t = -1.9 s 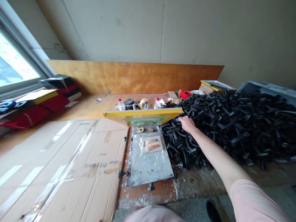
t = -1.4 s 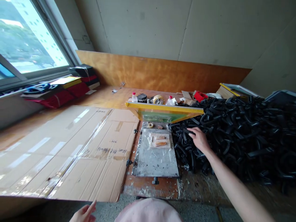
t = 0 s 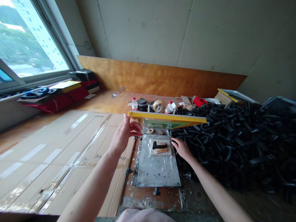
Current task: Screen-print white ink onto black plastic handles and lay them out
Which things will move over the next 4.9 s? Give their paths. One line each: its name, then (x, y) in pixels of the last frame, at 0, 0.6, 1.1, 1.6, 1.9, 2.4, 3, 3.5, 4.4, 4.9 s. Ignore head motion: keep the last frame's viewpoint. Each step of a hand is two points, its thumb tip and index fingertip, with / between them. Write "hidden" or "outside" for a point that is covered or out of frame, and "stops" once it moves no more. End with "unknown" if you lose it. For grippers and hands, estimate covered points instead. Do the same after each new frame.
yellow-edged screen printing frame: (166, 120) (158, 157) (157, 159) (156, 158) (156, 157) (156, 158) (156, 158) (156, 157) (158, 158) (164, 132)
small ink squeegee: hidden (160, 127) (160, 133) (156, 134) (158, 139) (160, 138) (157, 141) (159, 149) (160, 131) (162, 120)
left hand: (126, 117)/(137, 118) (132, 165)/(134, 159) (134, 168)/(135, 164) (134, 169)/(135, 165) (134, 168)/(135, 164) (134, 170)/(135, 166) (134, 171)/(136, 168) (135, 170)/(136, 168) (134, 169)/(133, 163) (121, 128)/(136, 127)
right hand: (173, 142)/(170, 139) (165, 127)/(163, 119) (161, 134)/(161, 133) (158, 137)/(156, 137) (160, 141)/(157, 142) (159, 139)/(159, 139) (160, 142)/(158, 143) (162, 149)/(159, 151) (159, 135)/(156, 127) (183, 128)/(183, 126)

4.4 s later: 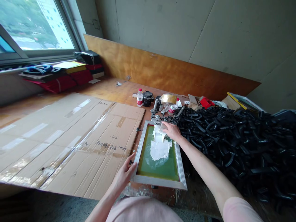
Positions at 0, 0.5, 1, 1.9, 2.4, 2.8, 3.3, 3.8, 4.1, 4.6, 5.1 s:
yellow-edged screen printing frame: (160, 154) (175, 130) (178, 118) stops
black plastic handle: hidden (162, 140) (165, 139) (166, 136) (174, 146) (177, 144) (149, 136) (160, 127) stops
small ink squeegee: (163, 127) (168, 116) stops
left hand: (136, 161)/(135, 155) (131, 120)/(144, 120) (137, 106)/(149, 110) (147, 149)/(148, 149) (162, 169)/(159, 144) (159, 158)/(158, 144) (147, 141)/(145, 142) (155, 134)/(155, 135) stops
right hand: (163, 131)/(162, 123) (189, 128)/(188, 126) (171, 142)/(169, 139) (168, 145)/(166, 144) (181, 160)/(177, 155) (177, 158)/(173, 155) (170, 144)/(166, 141) (169, 138)/(167, 137) (170, 138)/(167, 137) (170, 138)/(167, 137) (165, 135)/(163, 133)

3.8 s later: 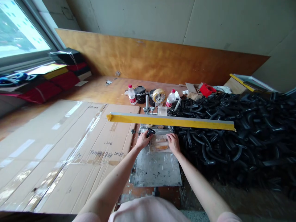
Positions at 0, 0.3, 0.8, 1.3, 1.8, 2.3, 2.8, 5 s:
left hand: (152, 135)/(151, 136) (151, 135)/(151, 135) (151, 135)/(151, 134) (152, 134)/(152, 133) (152, 135)/(154, 129) (153, 135)/(154, 131) (154, 135)/(152, 132) unknown
right hand: (168, 136)/(166, 135) (168, 136)/(166, 136) (168, 136)/(166, 136) (163, 134)/(160, 132) (160, 134)/(158, 132) (158, 135)/(156, 135) (156, 136)/(155, 136) (184, 85)/(184, 83)

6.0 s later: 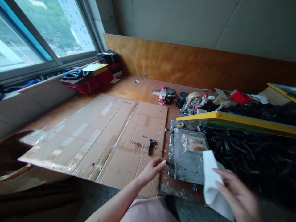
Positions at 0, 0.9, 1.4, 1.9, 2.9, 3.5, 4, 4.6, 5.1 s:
black plastic handle: (151, 146) (151, 146) (151, 146) (151, 146) (151, 146) (151, 146) (151, 146) (151, 146) (165, 149)
white tissue: (215, 184) hidden hidden (183, 156) (219, 174) (207, 167) (210, 177) (210, 169) (197, 147)
clear bottle with red cap: (162, 96) (162, 96) (163, 95) (158, 96) (188, 163) (169, 146) (173, 109) (176, 110) (176, 110)
left hand: (164, 161)/(166, 162) (161, 120)/(161, 120) (166, 99)/(160, 93) (161, 103)/(158, 98) (180, 163)/(184, 157) (169, 152)/(168, 142) (177, 112)/(173, 108) (158, 132)/(154, 131) (170, 152)/(168, 148)

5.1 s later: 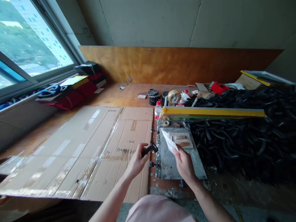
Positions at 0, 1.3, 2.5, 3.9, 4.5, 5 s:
black plastic handle: (148, 150) hidden (135, 141) hidden (220, 117) hidden
white tissue: (170, 142) (158, 154) (198, 164) (180, 111) stops
left hand: (148, 152)/(148, 148) (164, 163)/(162, 157) (141, 146)/(139, 145) unknown
right hand: (174, 150)/(170, 143) (176, 160)/(164, 156) (208, 160)/(204, 156) (227, 98)/(222, 97) (255, 123)/(244, 118) (244, 131)/(238, 126)

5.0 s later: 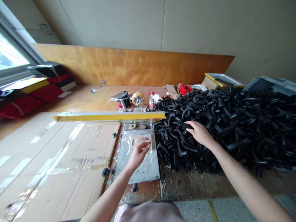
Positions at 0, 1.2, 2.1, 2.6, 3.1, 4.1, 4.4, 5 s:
yellow-edged screen printing frame: (113, 117) (113, 117) (128, 156) (128, 155) (128, 154) (125, 156) (121, 155) (114, 117)
black plastic handle: (188, 126) (125, 144) hidden hidden hidden hidden hidden (119, 140)
small ink squeegee: (138, 110) (138, 110) (138, 110) (130, 130) (126, 137) (118, 144) (121, 123) (121, 112)
left hand: (150, 146)/(152, 145) (98, 151)/(104, 148) (110, 160)/(112, 153) (111, 159)/(114, 154) (111, 159)/(114, 154) (108, 158)/(112, 153) (99, 153)/(109, 150) (80, 122)/(97, 124)
right hand: (188, 129)/(184, 125) (132, 146)/(131, 138) (142, 125)/(139, 117) (137, 132)/(138, 131) (138, 138)/(136, 140) (135, 143)/(133, 143) (135, 123)/(134, 114) (155, 130)/(155, 128)

